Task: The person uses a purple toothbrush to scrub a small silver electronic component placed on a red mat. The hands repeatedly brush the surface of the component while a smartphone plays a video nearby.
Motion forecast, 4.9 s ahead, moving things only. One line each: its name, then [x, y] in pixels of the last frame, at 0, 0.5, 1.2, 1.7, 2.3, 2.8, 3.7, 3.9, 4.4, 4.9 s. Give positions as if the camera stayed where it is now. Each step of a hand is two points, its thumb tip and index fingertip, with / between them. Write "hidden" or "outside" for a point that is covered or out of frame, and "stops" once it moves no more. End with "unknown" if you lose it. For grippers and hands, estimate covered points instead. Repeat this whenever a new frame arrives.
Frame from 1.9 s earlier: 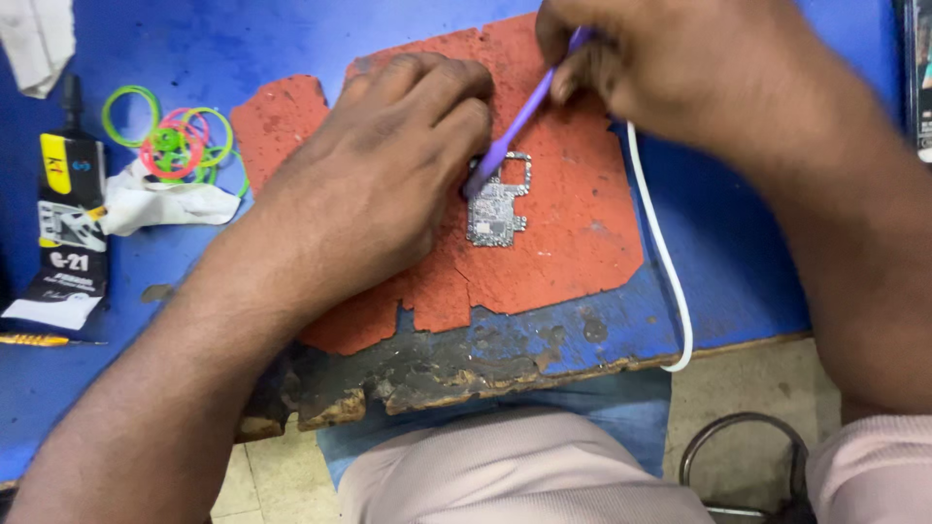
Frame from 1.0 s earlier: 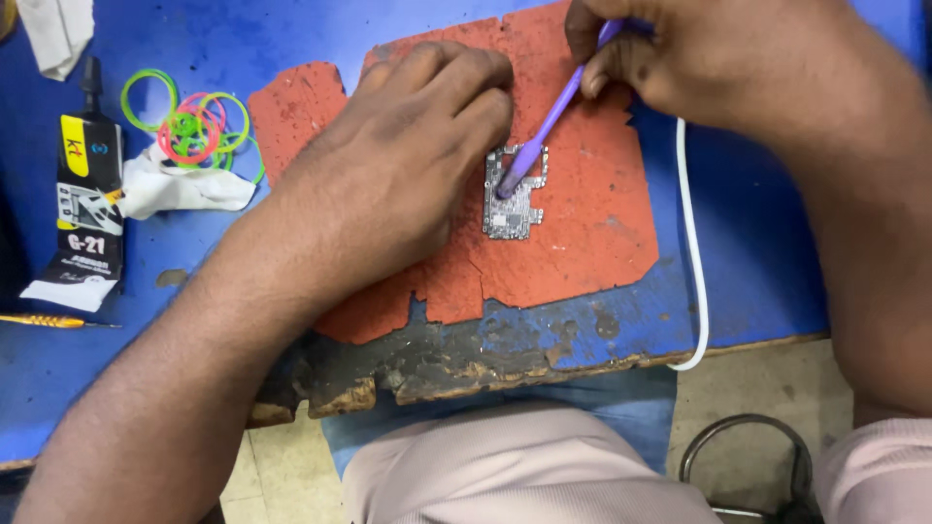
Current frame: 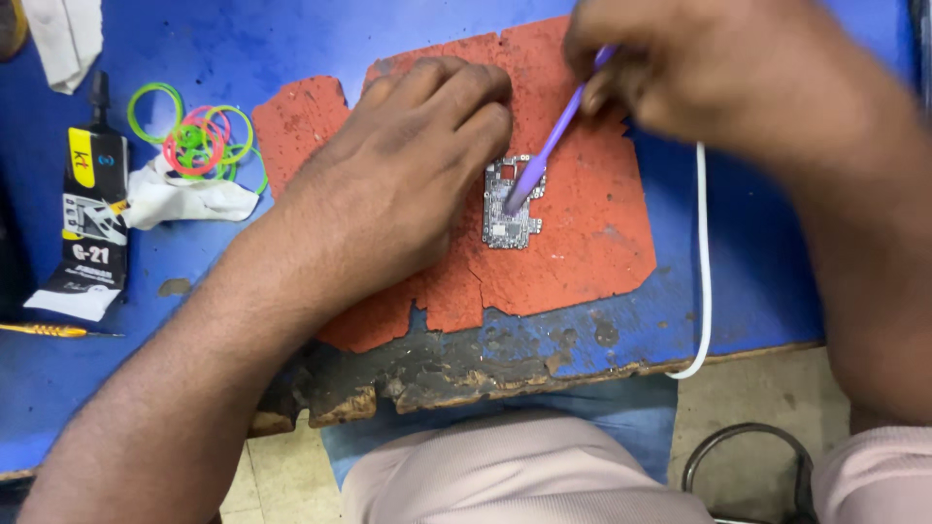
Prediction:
purple toothbrush: [564, 122] [555, 144] [567, 117] [530, 165] [528, 166] [553, 105] [544, 132] [526, 163] [556, 102] [519, 176]
right hand: [619, 67]/[590, 62] [607, 106]/[575, 92] [609, 79]/[578, 65] [574, 133]/[562, 119] [581, 131]/[552, 113] [595, 65]/[579, 59] [598, 94]/[582, 85] [578, 136]/[574, 136] [609, 62]/[586, 60] [566, 138]/[578, 131]

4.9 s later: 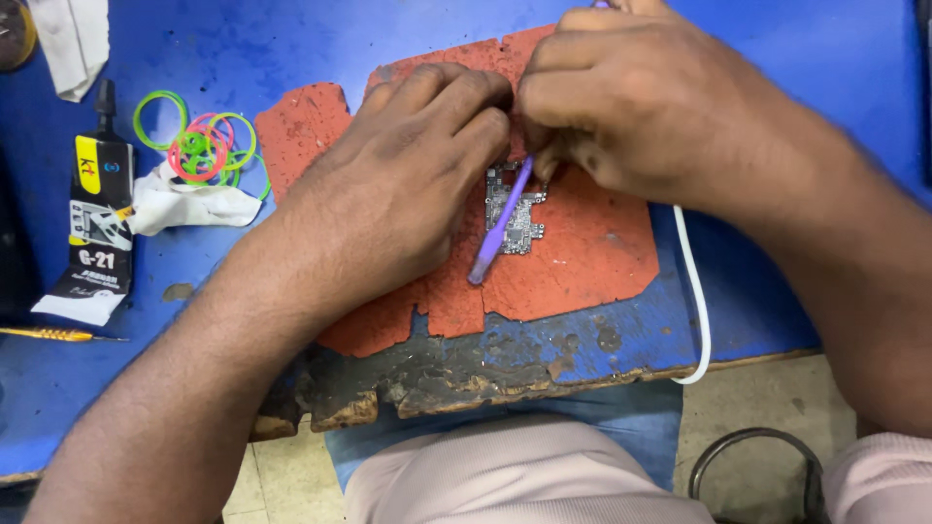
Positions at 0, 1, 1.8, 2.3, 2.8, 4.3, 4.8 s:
purple toothbrush: [520, 182] [536, 169] [556, 140] [550, 151] [536, 168] [539, 123] [538, 127]
right hand: [566, 144]/[578, 136] [589, 127]/[576, 128] [593, 100]/[588, 88] [603, 120]/[573, 103] [592, 139]/[558, 124] [577, 74]/[566, 69] [582, 98]/[569, 84]

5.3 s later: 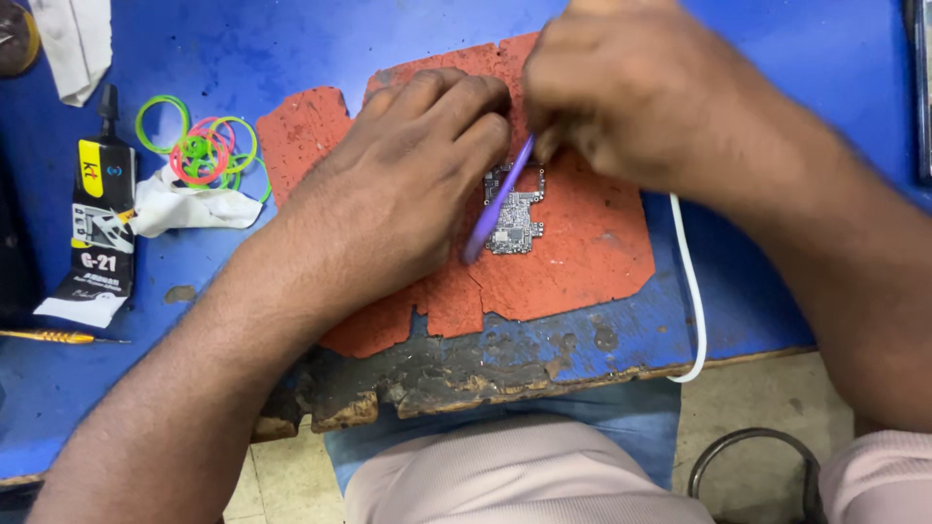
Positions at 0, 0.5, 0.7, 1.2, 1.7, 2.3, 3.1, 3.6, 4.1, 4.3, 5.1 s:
purple toothbrush: [520, 163] [550, 112] [525, 172] [549, 128] [538, 163] [531, 166] [559, 123] [544, 154] [529, 165] [558, 116] [536, 173]
left hand: [472, 208]/[498, 144] [468, 182]/[492, 141] [462, 185]/[493, 139] [464, 186]/[495, 140] [459, 189]/[493, 140] [462, 183]/[497, 135] [470, 180]/[495, 138] [462, 181]/[493, 136] [460, 189]/[499, 135] stops
right hand: [567, 117]/[555, 122] [588, 61]/[576, 59] [572, 125]/[567, 125] [594, 84]/[585, 75] [586, 114]/[580, 118] [586, 111]/[585, 113] [600, 78]/[585, 77] [597, 118]/[593, 106] [579, 138]/[582, 134] [605, 75]/[587, 75] [594, 155]/[588, 145]

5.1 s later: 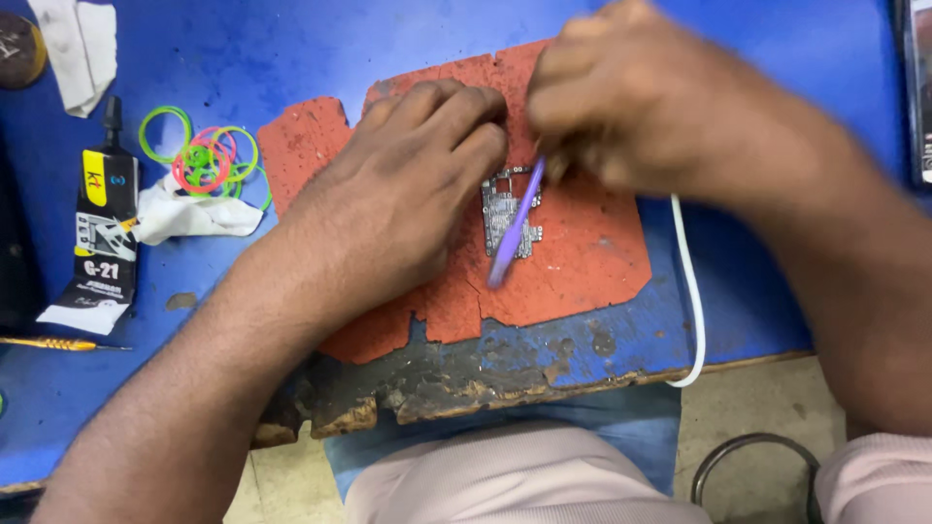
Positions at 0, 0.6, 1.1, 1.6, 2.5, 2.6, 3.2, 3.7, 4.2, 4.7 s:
purple toothbrush: [533, 183] [526, 175] [525, 167] [524, 158] [522, 143] [523, 139] [540, 122] [529, 152] [538, 132] [557, 108]
left hand: [458, 199]/[495, 147] [459, 193]/[493, 145] [464, 199]/[495, 151] [472, 194]/[491, 154] [461, 189]/[478, 155] stops
right hand: [590, 166]/[584, 157] [578, 138]/[569, 143] [595, 124]/[577, 118] unknown

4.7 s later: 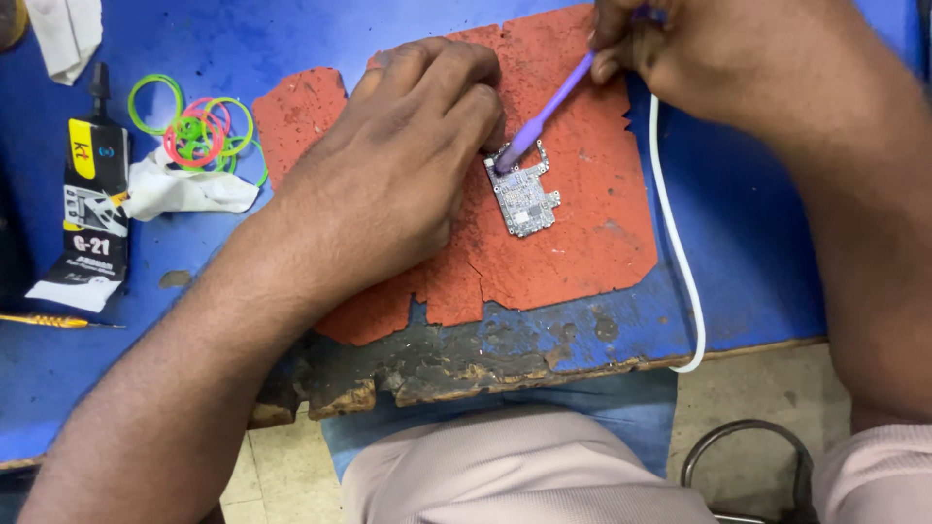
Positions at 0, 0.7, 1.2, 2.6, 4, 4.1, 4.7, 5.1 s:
purple toothbrush: [568, 87] [561, 83] [578, 45] [558, 123] [531, 136] [544, 113] [546, 106] [523, 137]
small silver circuit board: [521, 191] [522, 192] [521, 191] [501, 195] stops
left hand: [459, 163]/[485, 132] [471, 162]/[486, 122] [512, 252]/[541, 89] [454, 185]/[510, 150] [468, 170]/[496, 135] [464, 171]/[496, 133] [462, 174]/[497, 133] [472, 176]/[498, 130]
right hand: [627, 64]/[591, 55] [646, 41]/[636, 41] [638, 29]/[646, 18] [635, 85]/[595, 81] [601, 111]/[567, 100] [616, 70]/[566, 65] [607, 48]/[578, 50] [576, 101]/[566, 92]

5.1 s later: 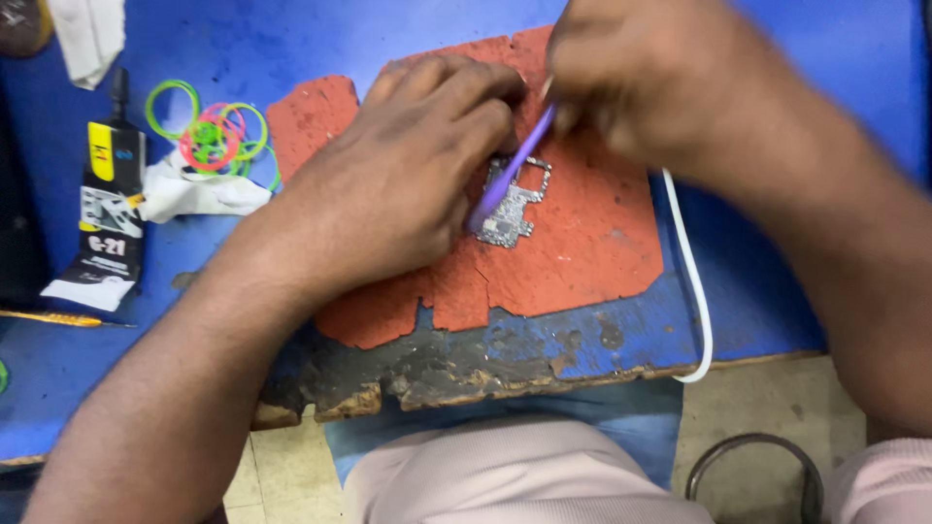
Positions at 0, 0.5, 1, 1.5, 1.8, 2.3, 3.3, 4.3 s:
purple toothbrush: [532, 143] [554, 100] [532, 152] [521, 194] [525, 186] [548, 150] [546, 112] [415, 131]
left hand: [481, 181]/[507, 135] [463, 177]/[498, 136] [483, 177]/[509, 136] [474, 178]/[510, 138] [476, 176]/[508, 135] [470, 172]/[502, 138] [494, 104]/[498, 5] [434, 119]/[409, 96]
right hand: [585, 108]/[575, 99] [614, 45]/[584, 53] [610, 144]/[566, 119] [574, 149]/[559, 158] [582, 140]/[566, 149] [627, 126]/[601, 113] [580, 115]/[555, 96] [566, 135]/[529, 126]

